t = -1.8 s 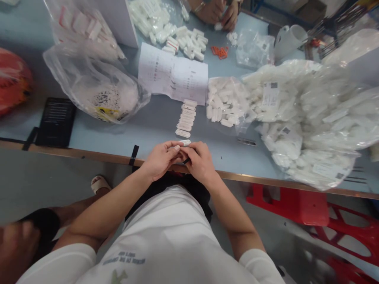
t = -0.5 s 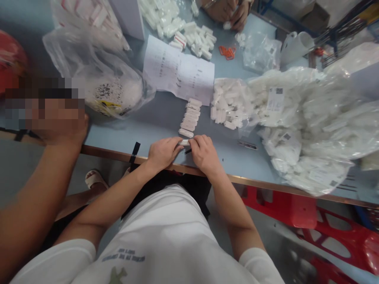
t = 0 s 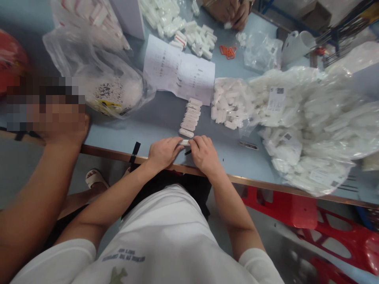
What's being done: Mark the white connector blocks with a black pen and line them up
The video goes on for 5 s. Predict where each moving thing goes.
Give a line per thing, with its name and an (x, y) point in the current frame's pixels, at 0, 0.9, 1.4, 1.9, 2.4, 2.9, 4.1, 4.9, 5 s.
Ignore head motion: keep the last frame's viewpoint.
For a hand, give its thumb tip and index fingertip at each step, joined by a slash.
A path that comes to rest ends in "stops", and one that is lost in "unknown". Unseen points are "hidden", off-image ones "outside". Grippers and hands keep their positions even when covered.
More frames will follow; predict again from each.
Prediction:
black pen: (189, 151) (199, 151) (211, 143) (206, 143) (206, 143) (203, 142) (212, 148) (193, 161) (191, 164)
thin metal tool: hidden hidden hidden hidden hidden hidden (163, 147) (179, 154) (182, 161)
left hand: (184, 146)/(181, 140) (183, 146)/(181, 140) (184, 146)/(181, 140) (183, 146)/(181, 141) (184, 147)/(181, 141) (184, 147)/(181, 141) (167, 133)/(170, 135) (185, 144)/(186, 148) (186, 146)/(188, 151)
right hand: (192, 145)/(188, 146) (198, 146)/(192, 139) (201, 139)/(198, 142) (195, 141)/(194, 142) (195, 141)/(194, 143) (193, 140)/(192, 143) (207, 142)/(202, 146) (187, 154)/(182, 152) (185, 157)/(181, 153)

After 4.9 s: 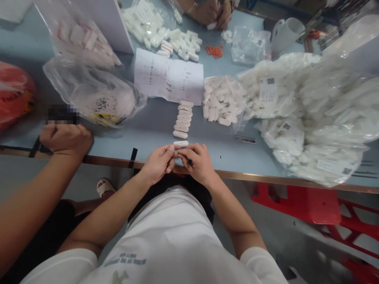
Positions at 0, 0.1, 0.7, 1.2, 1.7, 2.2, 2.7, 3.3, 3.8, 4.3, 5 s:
black pen: (188, 161) (187, 164) (195, 149) (186, 150) (184, 152) (185, 155) (201, 146) (199, 142) (197, 142) (198, 141) (173, 165)
thin metal tool: (173, 156) (177, 162) (169, 147) hidden hidden hidden hidden hidden hidden hidden hidden
left hand: (177, 145)/(180, 150) (178, 147)/(183, 152) (177, 146)/(174, 142) (180, 148)/(176, 142) (180, 149)/(176, 143) (180, 149)/(176, 144) (180, 149)/(177, 144) (180, 149)/(177, 144) (180, 149)/(177, 144) (180, 150)/(176, 144) (166, 140)/(176, 142)
right hand: (181, 155)/(177, 153) (180, 158)/(176, 155) (192, 149)/(187, 147) (188, 146)/(183, 145) (185, 148)/(182, 146) (187, 151)/(182, 146) (193, 143)/(190, 142) (189, 140)/(190, 143) (187, 141)/(187, 145) (190, 139)/(189, 143) (173, 162)/(167, 156)

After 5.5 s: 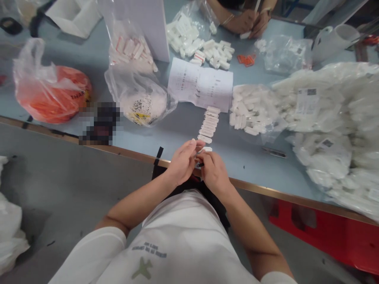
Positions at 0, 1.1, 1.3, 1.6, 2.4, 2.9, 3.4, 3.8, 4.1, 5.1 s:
black pen: (200, 165) (203, 161) (210, 158) (225, 148) (216, 156) (222, 152) (220, 154) (221, 154) (221, 157) (210, 150)
thin metal tool: hidden (198, 151) (201, 150) (196, 148) (194, 149) (192, 150) (196, 153) (196, 158) (199, 163) hidden
left hand: (196, 139)/(202, 145) (191, 136)/(197, 142) (194, 136)/(198, 143) (198, 142)/(196, 144) (206, 159)/(207, 159) (198, 151)/(198, 149) (201, 152)/(202, 149) (201, 158)/(203, 155) (206, 163)/(207, 162) (201, 147)/(202, 147)
right hand: (201, 162)/(195, 159) (206, 159)/(199, 155) (206, 158)/(203, 154) (216, 150)/(215, 148) (211, 157)/(207, 163) (220, 151)/(215, 149) (223, 155)/(219, 154) (218, 157)/(216, 155) (211, 162)/(213, 157) (208, 150)/(206, 144)

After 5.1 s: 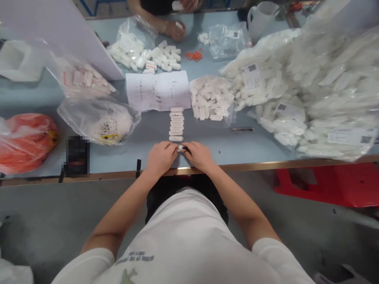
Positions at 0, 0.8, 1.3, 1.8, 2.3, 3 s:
black pen: (186, 149) (186, 149) (201, 141) (192, 143) stops
right hand: (183, 150)/(181, 144) (184, 149)/(181, 145) (199, 134)/(191, 141) (183, 145)/(184, 147) stops

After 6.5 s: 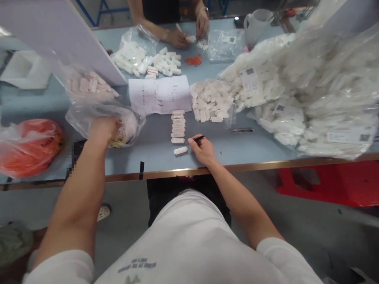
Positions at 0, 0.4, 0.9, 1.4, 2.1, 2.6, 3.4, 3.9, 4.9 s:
black pen: (198, 139) (198, 139) (198, 139) (198, 140) (198, 141) (195, 146) (189, 152) stops
pinch of tiny white pieces: hidden (135, 124) (159, 148) stops
left hand: (126, 119)/(119, 125) (133, 124)/(133, 124) (156, 149)/(158, 145) (155, 149)/(155, 150) (161, 150)/(163, 148) (171, 152)/(174, 150) (174, 151)/(176, 151) (174, 153)/(176, 154) (173, 156)/(178, 153)
right hand: (189, 139)/(191, 143) (189, 139)/(190, 143) (189, 140)/(191, 144) (189, 140)/(190, 143) (189, 141)/(191, 143) (189, 144)/(184, 142) (185, 151)/(179, 147) stops

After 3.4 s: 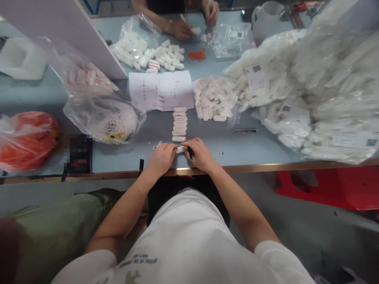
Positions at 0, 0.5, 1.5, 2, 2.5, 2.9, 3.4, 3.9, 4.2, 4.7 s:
left hand: (174, 149)/(176, 149) (175, 151)/(176, 153) (174, 154)/(179, 152) (158, 144)/(159, 143) (158, 144)/(158, 145) (155, 146)/(156, 145) (154, 144)/(157, 143) (156, 144)/(159, 143) (156, 144)/(159, 143) (172, 148)/(173, 148)

